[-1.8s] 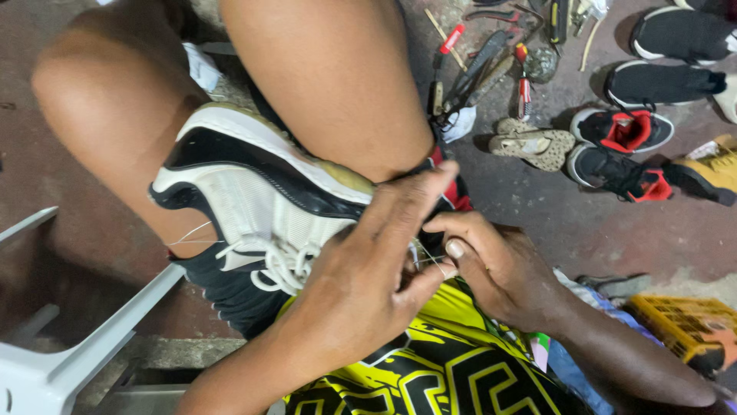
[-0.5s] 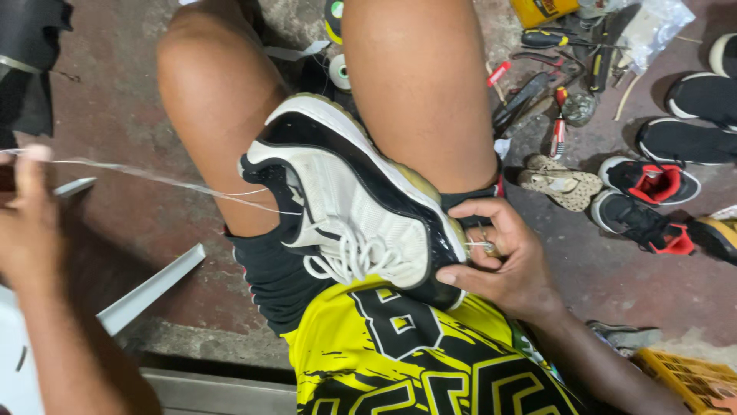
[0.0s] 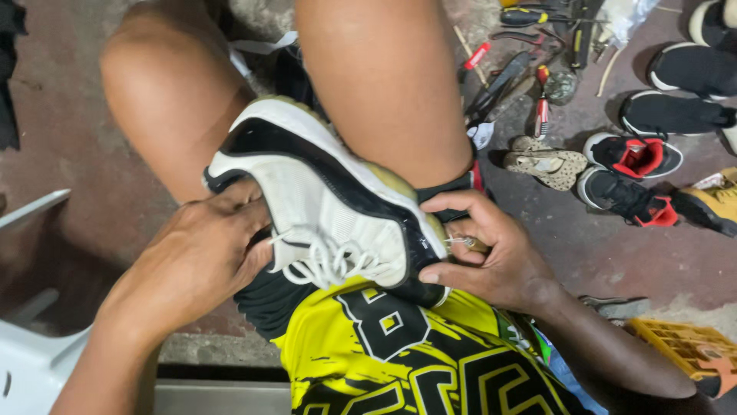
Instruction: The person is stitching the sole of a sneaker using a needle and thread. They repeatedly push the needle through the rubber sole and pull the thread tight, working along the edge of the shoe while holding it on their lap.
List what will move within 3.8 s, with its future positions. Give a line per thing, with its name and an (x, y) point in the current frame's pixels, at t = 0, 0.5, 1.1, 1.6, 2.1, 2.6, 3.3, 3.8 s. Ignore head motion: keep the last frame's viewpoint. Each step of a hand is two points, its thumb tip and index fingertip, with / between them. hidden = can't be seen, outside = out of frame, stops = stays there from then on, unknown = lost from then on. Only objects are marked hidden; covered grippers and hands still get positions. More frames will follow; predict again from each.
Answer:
white and black sneaker: (332, 202) (321, 203) (329, 204) (329, 200) (317, 198) (321, 201) (330, 190) (327, 200)
brass-handled stitching awl: (473, 243) (531, 249) (527, 241) (524, 233) hidden hidden hidden hidden
white thread: (457, 241) (463, 237) (455, 248) (486, 229) (352, 213) (192, 193) (471, 203) (471, 203)
left hand: (273, 247)/(275, 217) (256, 255)/(240, 228) (264, 250)/(279, 221) (260, 247)/(267, 222) (281, 255)/(273, 246) (166, 223)/(129, 210) (421, 267)/(413, 195) (415, 268)/(409, 190)
right hand: (427, 279)/(430, 210) (494, 290)/(480, 193) (453, 285)/(454, 233) (541, 212)/(525, 229) (412, 237)/(437, 252) (439, 210)/(456, 232) (519, 211)/(489, 185) (476, 267)/(450, 240)

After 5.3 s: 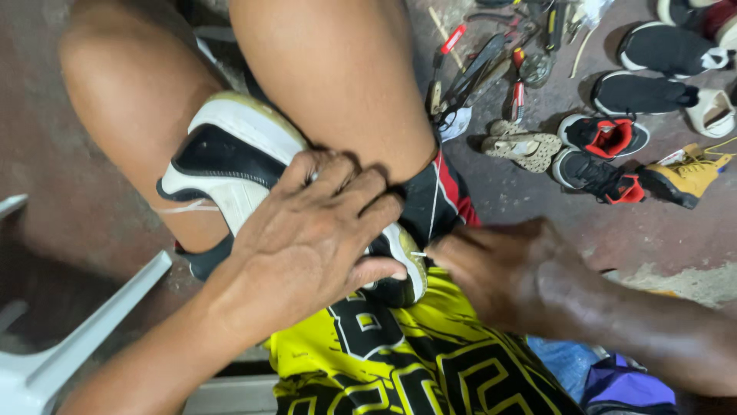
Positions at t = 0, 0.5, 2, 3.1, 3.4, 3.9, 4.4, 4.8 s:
white and black sneaker: (282, 194) (271, 187) (323, 217) (307, 220) (303, 214) (304, 207) (288, 226) (306, 215)
brass-handled stitching awl: (435, 255) hidden (475, 279) (433, 252) (425, 251) (437, 259) (451, 268) (423, 255)
white thread: (190, 207) (190, 207) (250, 304) (181, 251) (192, 245) (186, 237) (189, 253) (191, 247)
left hand: (395, 277)/(385, 207) (385, 280)/(386, 219) (198, 290)/(224, 299) (290, 237)/(293, 201) (306, 253)/(315, 206) (297, 258)/(315, 206) (313, 260)/(327, 217) (315, 260)/(331, 218)
right hand: (456, 273)/(446, 259) (432, 287)/(420, 267) (346, 323)/(311, 317) (455, 268)/(433, 255) (447, 269)/(430, 258) (393, 288)/(364, 260) (282, 386)/(282, 379) (415, 272)/(412, 229)

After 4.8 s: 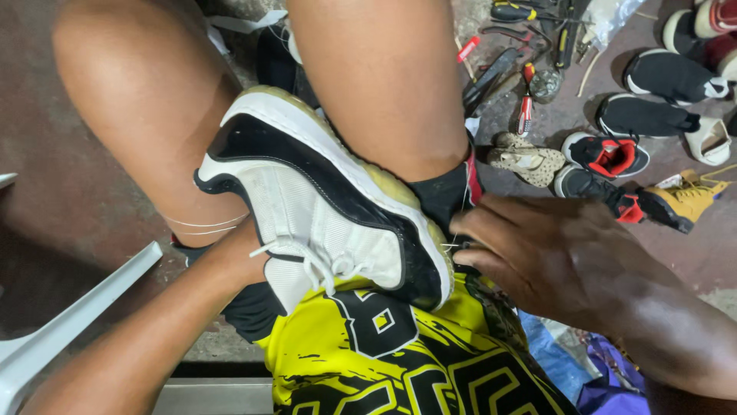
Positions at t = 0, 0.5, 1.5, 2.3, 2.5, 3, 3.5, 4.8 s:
white and black sneaker: (325, 202) (317, 200) (321, 203) (349, 190) (343, 193) (354, 179) (350, 187) (350, 187)
brass-handled stitching awl: (466, 246) (449, 243) hidden (554, 240) (555, 237) (496, 230) (566, 235) hidden
white thread: (205, 227) (203, 225) (212, 226) (474, 231) (490, 229) (468, 235) (500, 243) (241, 218)
left hand: (333, 249)/(352, 206) (335, 245)/(349, 204) (330, 253)/(342, 212) (305, 254)/(287, 228) (493, 264)/(486, 226) (469, 212)/(472, 203) (468, 253)/(513, 179) (439, 280)/(480, 241)
right hand: (464, 261)/(466, 216) (459, 257)/(462, 246) (456, 251)/(492, 240) (506, 244)/(570, 238) (506, 241)/(570, 236) (467, 248)/(475, 240) (536, 263)/(542, 258) (493, 239)/(475, 219)

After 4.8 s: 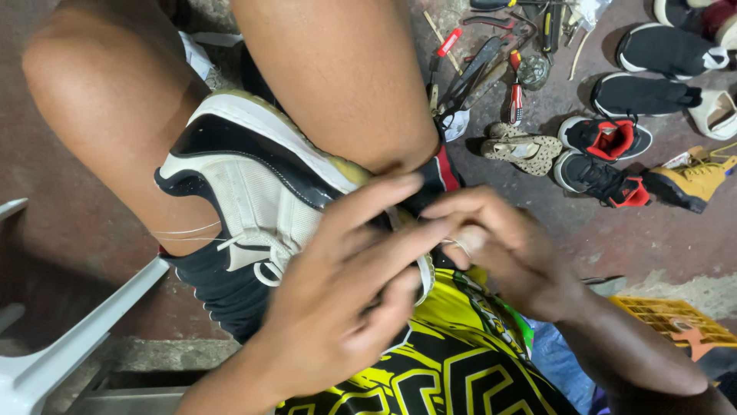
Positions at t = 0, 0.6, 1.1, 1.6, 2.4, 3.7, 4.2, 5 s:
white and black sneaker: (288, 196) (301, 219) (293, 212) (291, 209) (295, 213) (260, 190) (288, 194) (289, 188)
brass-handled stitching awl: hidden (458, 226) (442, 235) (444, 232) hidden hidden hidden hidden
white thread: (190, 233) (214, 245) (418, 238) (422, 240) (430, 244) hidden (157, 147) (157, 147)
left hand: (390, 281)/(414, 240) (231, 256)/(208, 271) (222, 249)/(210, 240) unknown
right hand: (457, 235)/(439, 217) (417, 266)/(421, 204) (397, 276)/(404, 213) (398, 271)/(404, 214) (454, 289)/(428, 188) (396, 200)/(407, 224) (490, 197)/(463, 174) (462, 264)/(423, 225)

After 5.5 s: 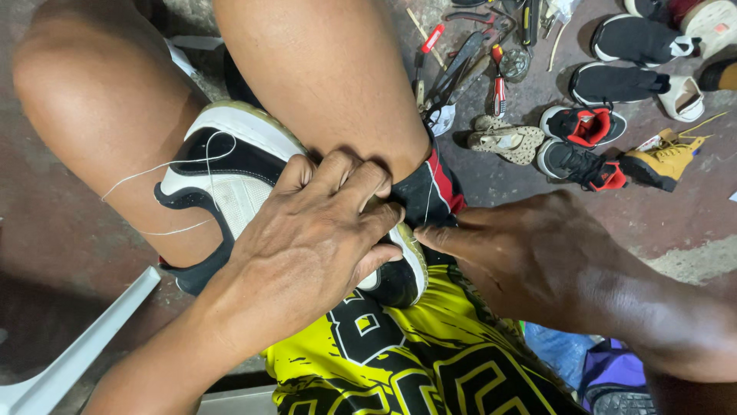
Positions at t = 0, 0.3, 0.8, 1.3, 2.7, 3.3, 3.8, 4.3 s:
white and black sneaker: (286, 202) (285, 195) (288, 191) (272, 186) (295, 203) (286, 201) stops
brass-handled stitching awl: hidden hidden (425, 238) hidden hidden hidden hidden (475, 239)
white thread: (167, 165) (167, 165) (167, 165) (167, 165) (167, 165) (167, 165) (167, 165) (69, 248)
left hand: (396, 262)/(390, 220) (396, 263)/(392, 224) (402, 259)/(396, 217) (386, 252)/(387, 217) (302, 290)/(316, 228) (328, 286)/(334, 262) (330, 279)/(325, 267) (236, 330)/(240, 284)
right hand: (472, 267)/(430, 233) (452, 260)/(427, 240) (451, 245)/(439, 235) (444, 264)/(429, 246) (464, 251)/(434, 226) (459, 273)/(427, 237) (439, 246)/(434, 232) (345, 336)/(291, 326)

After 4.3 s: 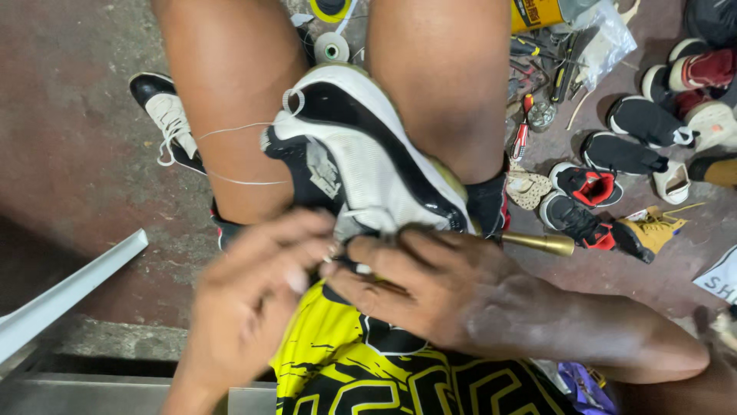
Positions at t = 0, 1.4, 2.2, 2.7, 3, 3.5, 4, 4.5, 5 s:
white and black sneaker: (368, 167) (384, 179) (365, 172) (353, 190) (350, 192) (346, 188) (335, 189) (338, 198) (345, 197)
brass-handled stitching awl: (538, 243) (538, 243) (538, 243) (513, 223) (493, 228) (484, 228) (483, 223) hidden hidden
white thread: (225, 131) (284, 200) (240, 183) (234, 186) (230, 189) (229, 189) (222, 186) (224, 192) (236, 185)
left hand: (298, 276)/(311, 231) (241, 224)/(213, 172) (336, 228)/(327, 212) (327, 239)/(344, 197) (340, 233)/(347, 183) (362, 208)/(371, 172) (342, 245)/(345, 203) (338, 263)/(346, 214) (339, 258)/(347, 217)
right hand: (399, 305)/(355, 282) (433, 294)/(428, 282) (404, 320)/(390, 297) (512, 239)/(519, 213) (500, 241)/(506, 227) (492, 242)/(492, 222) (494, 240)/(492, 220) (476, 240)/(503, 228) (472, 239)/(512, 226)

